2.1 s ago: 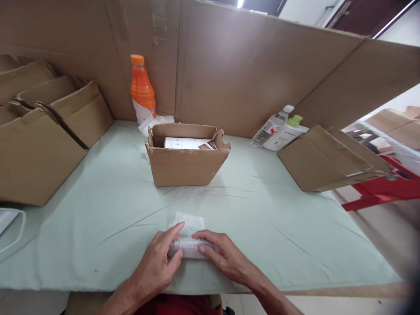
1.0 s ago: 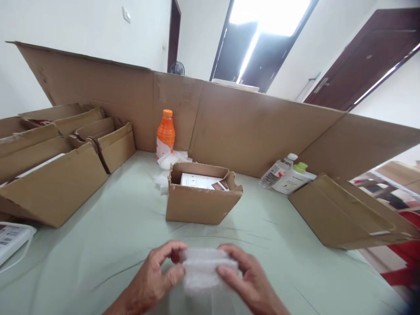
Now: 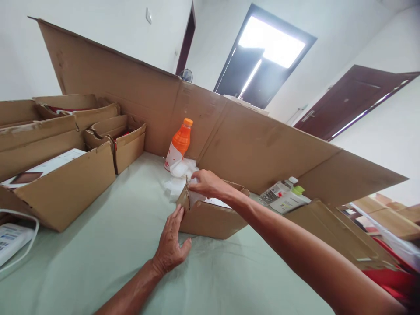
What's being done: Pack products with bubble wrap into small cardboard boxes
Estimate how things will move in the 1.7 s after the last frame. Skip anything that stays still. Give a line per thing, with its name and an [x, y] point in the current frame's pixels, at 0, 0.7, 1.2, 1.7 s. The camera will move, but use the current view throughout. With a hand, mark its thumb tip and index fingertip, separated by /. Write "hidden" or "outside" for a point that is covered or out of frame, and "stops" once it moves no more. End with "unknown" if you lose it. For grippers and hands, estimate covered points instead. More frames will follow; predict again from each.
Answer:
left hand: [185, 237]/[184, 209] [183, 235]/[184, 210] [180, 232]/[182, 211] [188, 226]/[181, 204]
right hand: [193, 188]/[192, 187] [192, 193]/[189, 192] [218, 188]/[214, 186] [236, 236]/[236, 220]

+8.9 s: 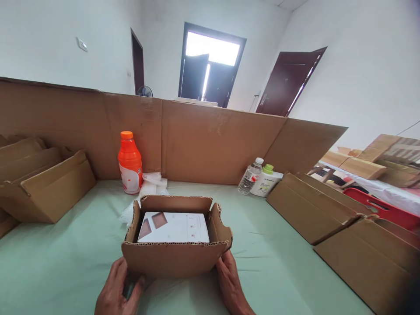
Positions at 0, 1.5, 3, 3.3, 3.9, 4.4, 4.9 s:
left hand: [138, 275]/[133, 262] outside [81, 310]/[98, 261] outside outside outside outside
right hand: [214, 247]/[208, 235] outside unknown

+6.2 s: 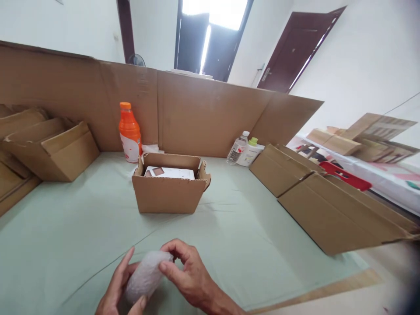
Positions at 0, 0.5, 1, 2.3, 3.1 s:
small cardboard box with white product: [171, 186] [171, 186] [171, 186] [171, 186] [194, 193]
bubble wrap strip: [147, 275] [185, 237] [206, 169] [195, 179] [220, 189]
right hand: [160, 269]/[157, 264] [196, 230]/[192, 224] [210, 165]/[209, 165] [199, 175]/[195, 176] [215, 219]/[215, 211]

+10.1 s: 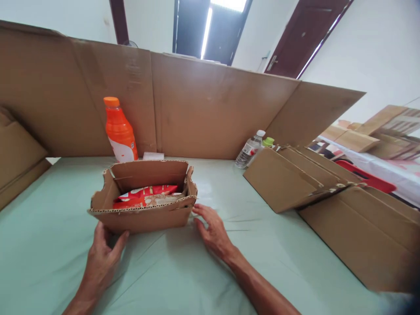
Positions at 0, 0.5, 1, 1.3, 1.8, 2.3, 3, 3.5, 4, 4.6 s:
bubble wrap strip: [203, 190] [200, 250] [196, 264] outside [155, 292] [148, 309] [139, 314] outside outside outside
right hand: [195, 221]/[189, 208] [199, 273]/[197, 265] [215, 247]/[216, 244] outside [200, 274]/[201, 271] [204, 272]/[206, 247] [193, 310]/[183, 292] [217, 288]/[213, 285] unknown

